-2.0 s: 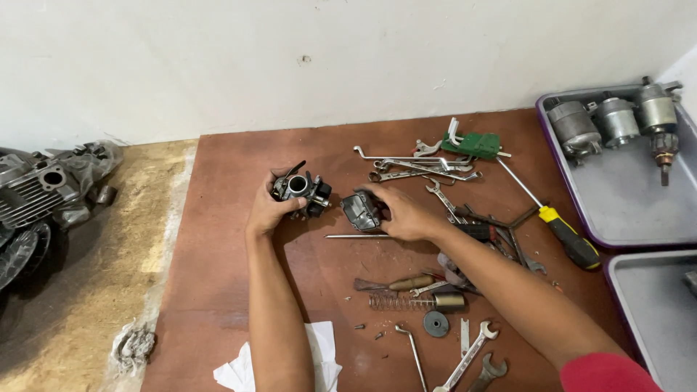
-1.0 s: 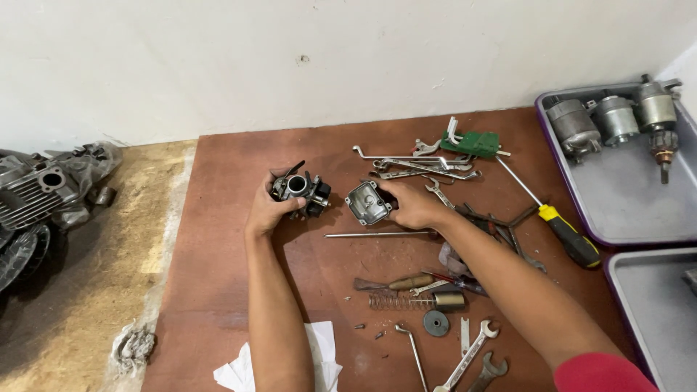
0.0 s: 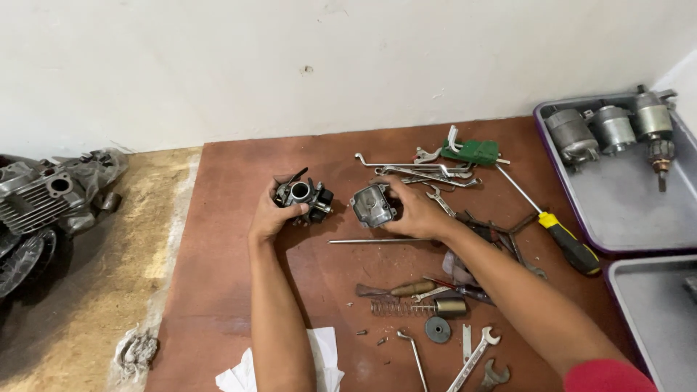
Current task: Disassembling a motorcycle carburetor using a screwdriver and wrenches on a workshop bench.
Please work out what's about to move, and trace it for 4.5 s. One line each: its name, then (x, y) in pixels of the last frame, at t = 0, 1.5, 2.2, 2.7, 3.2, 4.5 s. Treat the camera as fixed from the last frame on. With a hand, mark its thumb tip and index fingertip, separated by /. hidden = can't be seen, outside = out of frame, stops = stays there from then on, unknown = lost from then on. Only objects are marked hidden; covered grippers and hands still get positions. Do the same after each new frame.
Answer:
carburetor float bowl: (372, 206) (362, 233) (382, 213) (384, 212) (395, 203) (395, 203)
left hand: (309, 211)/(296, 178) (309, 209)/(295, 177) (266, 176)/(294, 174) stops
right hand: (385, 230)/(376, 185) (364, 262)/(376, 207) (384, 240)/(391, 196) (380, 237)/(392, 181) (333, 222)/(337, 189) (320, 208)/(329, 212)

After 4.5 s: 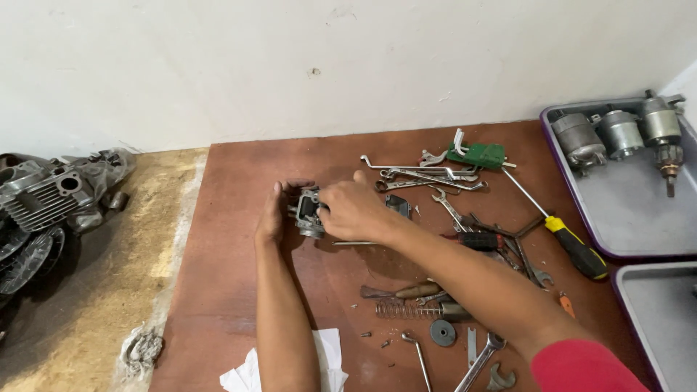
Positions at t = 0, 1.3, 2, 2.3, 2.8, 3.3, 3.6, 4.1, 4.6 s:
carburetor body: (311, 212) (341, 220) stops
left hand: (275, 183)/(307, 180) (292, 197)/(319, 187) (300, 206)/(324, 190) (309, 209)/(329, 191) (323, 224)/(331, 195) (322, 226)/(330, 197) (321, 223)/(330, 197) stops
right hand: (325, 211)/(334, 215) (343, 203)/(356, 210) (337, 205)/(355, 221) (340, 206)/(357, 222) (379, 217)/(368, 210) (378, 228)/(358, 212) (372, 233)/(361, 213) (367, 245)/(365, 231) (370, 238)/(360, 218)

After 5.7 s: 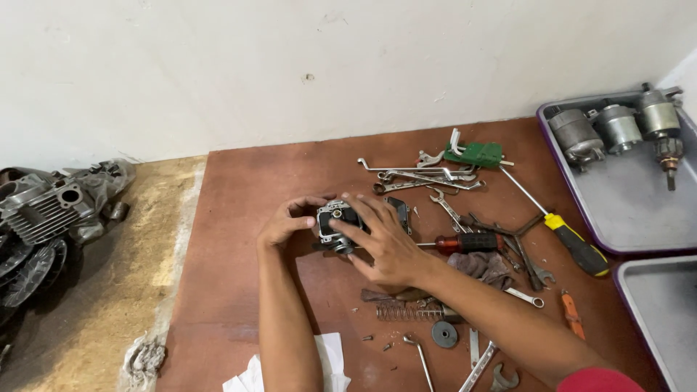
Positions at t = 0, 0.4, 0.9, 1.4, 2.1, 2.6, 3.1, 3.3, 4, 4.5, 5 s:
left hand: (317, 223)/(327, 199) (316, 222)/(327, 199) (315, 223)/(327, 201) (315, 221)/(327, 200) (312, 223)/(328, 200) (299, 204)/(323, 201) stops
right hand: (350, 251)/(328, 222) (362, 235)/(352, 198) (364, 241)/(353, 220) (365, 237)/(355, 212) (352, 245)/(356, 204) (354, 244)/(353, 210) (350, 251)/(358, 197) (348, 252)/(356, 206) (353, 245)/(357, 202) (354, 245)/(357, 212) (356, 244)/(359, 214)

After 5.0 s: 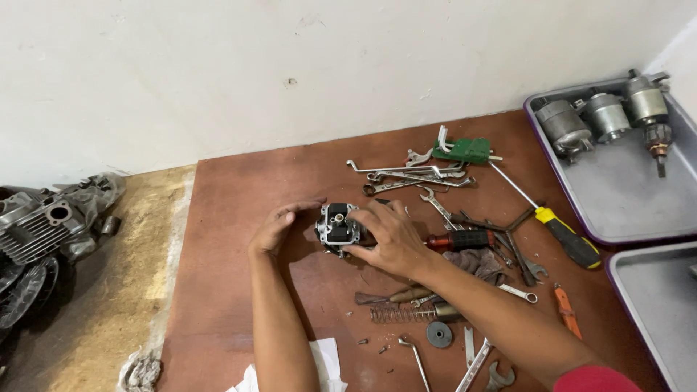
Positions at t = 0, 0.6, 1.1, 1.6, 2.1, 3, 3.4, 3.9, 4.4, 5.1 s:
right hand: (347, 247)/(349, 216) (345, 247)/(342, 204) (345, 249)/(344, 207) (344, 250)/(346, 196) (344, 250)/(343, 198) (347, 250)/(345, 200) (345, 249)/(342, 198) (344, 255)/(345, 201) (384, 222)/(380, 201) (437, 293)/(436, 291)

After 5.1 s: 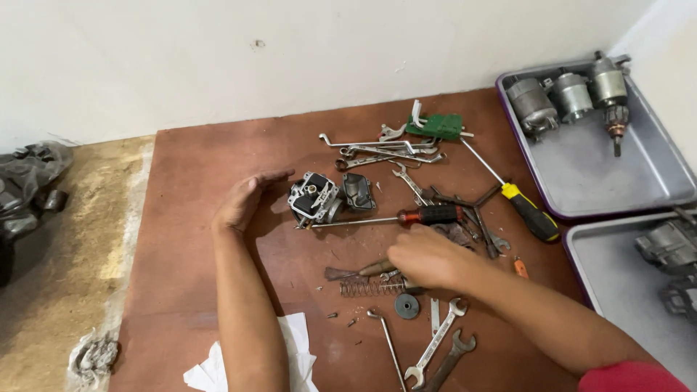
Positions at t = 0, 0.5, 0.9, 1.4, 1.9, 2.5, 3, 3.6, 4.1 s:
small silver wrench: (391, 274) (397, 279) (370, 240) (336, 213) (337, 215) (342, 210) (352, 209) (348, 180) (341, 191)
left hand: (256, 178)/(283, 169) (257, 181)/(284, 172) (257, 180)/(283, 171) (259, 181)/(285, 170) (273, 185)/(294, 172) (307, 198)/(313, 181) stops
right hand: (412, 270)/(412, 268) (416, 281)/(417, 271) (377, 247)/(371, 241) (340, 209)/(337, 202) (336, 210)/(333, 202) (338, 206)/(335, 198) (348, 203)/(340, 179) (351, 172)/(368, 155) (347, 191)/(344, 182)

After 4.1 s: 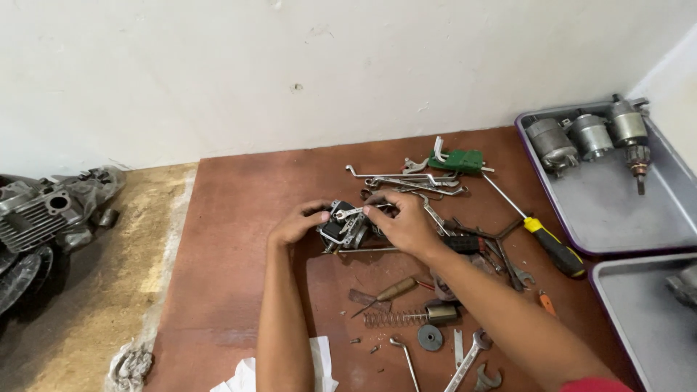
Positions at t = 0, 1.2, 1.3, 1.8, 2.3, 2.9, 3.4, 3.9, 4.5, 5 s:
small silver wrench: (363, 210) (385, 206) (386, 215) (371, 237) (364, 240) (363, 234) (366, 223) (364, 197) (352, 196) (356, 212)
right hand: (367, 212)/(364, 203) (392, 201)/(388, 199) (382, 202)/(376, 201) (366, 232)/(360, 237) (356, 230)/(351, 237) (355, 225)/(355, 232) (366, 218)/(363, 216) (373, 182)/(380, 180) (352, 182)/(361, 179) (360, 217)/(352, 215)

